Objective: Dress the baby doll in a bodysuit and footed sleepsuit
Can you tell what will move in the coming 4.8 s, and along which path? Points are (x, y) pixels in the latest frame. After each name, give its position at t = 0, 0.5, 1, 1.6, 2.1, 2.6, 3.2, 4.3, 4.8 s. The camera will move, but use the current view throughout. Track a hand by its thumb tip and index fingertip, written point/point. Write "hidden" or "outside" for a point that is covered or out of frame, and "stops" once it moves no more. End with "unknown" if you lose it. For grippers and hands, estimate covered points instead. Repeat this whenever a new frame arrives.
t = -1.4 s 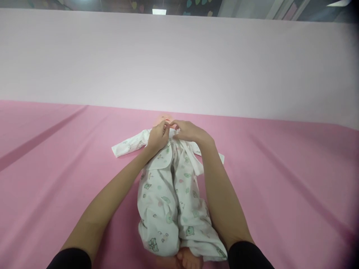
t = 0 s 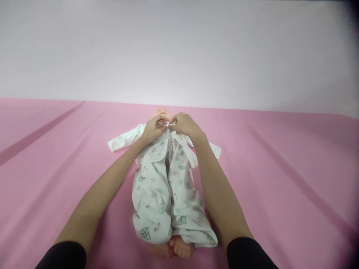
left hand: (167, 129)/(168, 122) (169, 127)/(165, 117) (168, 126)/(164, 120) (166, 127)/(164, 117) (166, 126)/(161, 114) (166, 127)/(161, 119) (163, 123)/(163, 117) (161, 121)/(165, 120) (162, 118)/(163, 121)
right hand: (173, 128)/(171, 127) (170, 126)/(169, 126) (169, 126)/(171, 129) (170, 127)/(168, 128) (175, 124)/(168, 128) (171, 126)/(167, 128) (168, 124)/(168, 127) (170, 119)/(169, 122) (168, 122)/(171, 125)

